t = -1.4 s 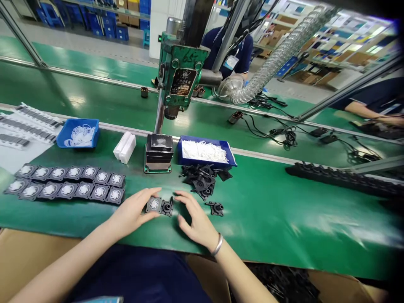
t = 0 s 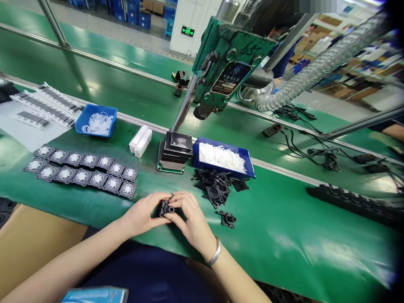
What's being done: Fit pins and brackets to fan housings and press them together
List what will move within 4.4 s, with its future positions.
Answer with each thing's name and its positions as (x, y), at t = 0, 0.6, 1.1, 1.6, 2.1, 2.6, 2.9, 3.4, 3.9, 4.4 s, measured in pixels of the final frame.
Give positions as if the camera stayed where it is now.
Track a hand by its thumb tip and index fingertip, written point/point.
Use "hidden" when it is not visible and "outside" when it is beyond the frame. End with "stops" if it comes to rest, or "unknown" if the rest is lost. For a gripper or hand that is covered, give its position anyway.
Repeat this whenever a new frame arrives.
press lever with red knob: (289, 40) outside outside outside stops
black housing with white impeller: (166, 210) (180, 133) (182, 133) (186, 141) (283, 172) (318, 183) (309, 183) stops
black plastic bracket: (169, 208) (182, 127) (184, 128) (189, 137) (287, 169) (321, 180) (311, 179) stops
black housing with white impeller: (128, 189) (128, 189) (128, 189) (128, 189) (128, 189) (128, 189) (128, 189) (128, 189) (127, 190) (154, 207)
black plastic bracket: hidden hidden hidden hidden hidden hidden hidden (248, 187) (205, 206) (183, 206)
left hand: (169, 219)/(171, 199) (192, 136)/(187, 123) (195, 137)/(189, 125) (199, 146)/(197, 133) (216, 208)/(233, 200) (209, 216)/(221, 218) (213, 217)/(226, 218) (199, 229)/(220, 232) (129, 195)/(138, 177) (158, 215)/(164, 194)

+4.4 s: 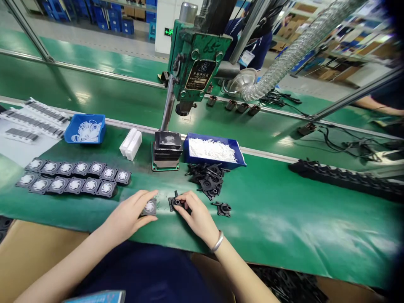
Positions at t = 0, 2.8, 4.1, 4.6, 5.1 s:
press lever with red knob: (247, 32) hidden outside stops
black housing with white impeller: (149, 206) (162, 128) (305, 161) (305, 163) (309, 160)
black plastic bracket: (178, 202) (163, 121) (307, 156) (307, 159) (311, 156)
left hand: (153, 213)/(157, 192) (175, 135)/(169, 122) (197, 205)/(212, 201) (198, 204)/(210, 202) (197, 206)/(213, 203)

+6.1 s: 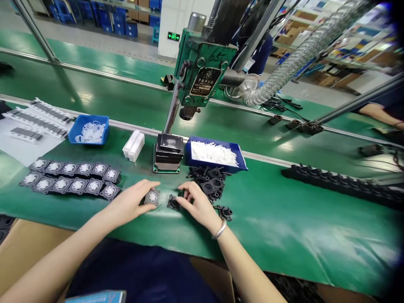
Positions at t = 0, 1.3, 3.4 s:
press lever with red knob: (258, 35) (258, 35) (400, 11)
black housing with white impeller: (151, 198) (160, 207) (170, 129)
black plastic bracket: (175, 202) (165, 205) (170, 125)
left hand: (153, 204)/(159, 185) (164, 214)/(165, 192) (180, 138)/(173, 124)
right hand: (175, 198)/(177, 191) (161, 213)/(163, 200) unknown

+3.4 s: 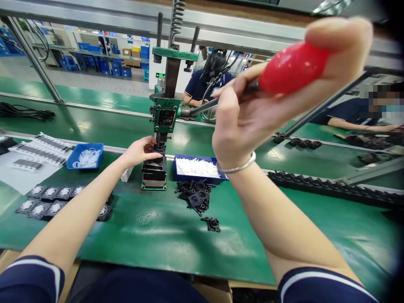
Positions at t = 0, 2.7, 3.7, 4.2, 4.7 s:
press lever with red knob: (247, 88) (210, 51) stops
black housing with white impeller: (155, 151) (257, 169) hidden hidden hidden
black plastic bracket: (157, 147) (259, 166) hidden hidden hidden
right hand: (223, 88)/(305, 13) (168, 202)/(169, 183) (187, 194)/(187, 186) (185, 193)/(186, 188) (182, 195)/(182, 192)

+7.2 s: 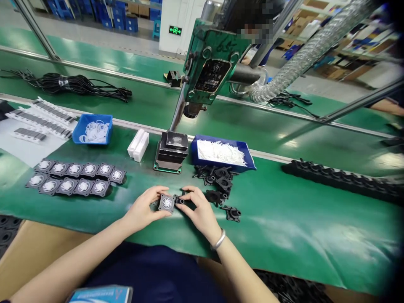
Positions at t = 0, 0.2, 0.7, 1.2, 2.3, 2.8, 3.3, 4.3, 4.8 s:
press lever with red knob: (275, 32) (275, 32) (275, 32) (275, 32) hidden outside (366, 25) (267, 42) (267, 42)
black housing with white impeller: (167, 203) (167, 204) (164, 204) (164, 205) (176, 132) (174, 131) (177, 128) (309, 189) (331, 185)
black plastic bracket: (181, 200) (184, 197) (168, 202) (168, 202) (178, 128) (175, 127) (179, 124) (313, 185) (335, 181)
left hand: (170, 213)/(168, 190) (171, 214)/(167, 189) (170, 213)/(167, 191) (169, 213)/(169, 192) (186, 137)/(180, 125) (185, 136)/(179, 124) (188, 137)/(179, 126) (208, 215)/(218, 211) (205, 213)/(216, 211)
right hand: (180, 202)/(182, 200) (182, 200)/(184, 197) (166, 206)/(168, 202) (166, 208)/(168, 202) unknown

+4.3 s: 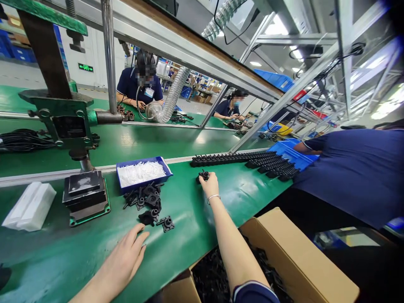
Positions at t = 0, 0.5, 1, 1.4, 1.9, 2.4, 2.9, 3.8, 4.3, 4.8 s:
press lever with red knob: (109, 46) (109, 46) (109, 46) (109, 46) (109, 46) (109, 46) (109, 46) (109, 46) (139, 78) (171, 112)
black housing with white impeller: (204, 178) (211, 171) (208, 175) stops
black plastic bracket: (205, 174) (211, 167) (209, 172) stops
black housing with white impeller: outside outside outside outside (90, 264) (87, 266) (85, 266) (70, 182) (78, 175) (76, 176)
black plastic bracket: hidden hidden (165, 208) (163, 205) (121, 252) (89, 262) (92, 259) (72, 177) (79, 171) (78, 171)
left hand: (142, 247)/(150, 236) (140, 246)/(149, 237) (119, 261)/(128, 239) outside/(12, 261) (98, 270)/(95, 244) (97, 273)/(92, 243) (96, 275)/(94, 244) (85, 184)/(76, 172) (91, 177)/(84, 167) (89, 178)/(81, 167)
right hand: (201, 173)/(204, 172) (207, 166)/(213, 164) (155, 213)/(158, 203) (159, 208)/(160, 201) (121, 259)/(117, 252) (89, 271)/(94, 259) (80, 277)/(85, 264) (83, 40)/outside unknown

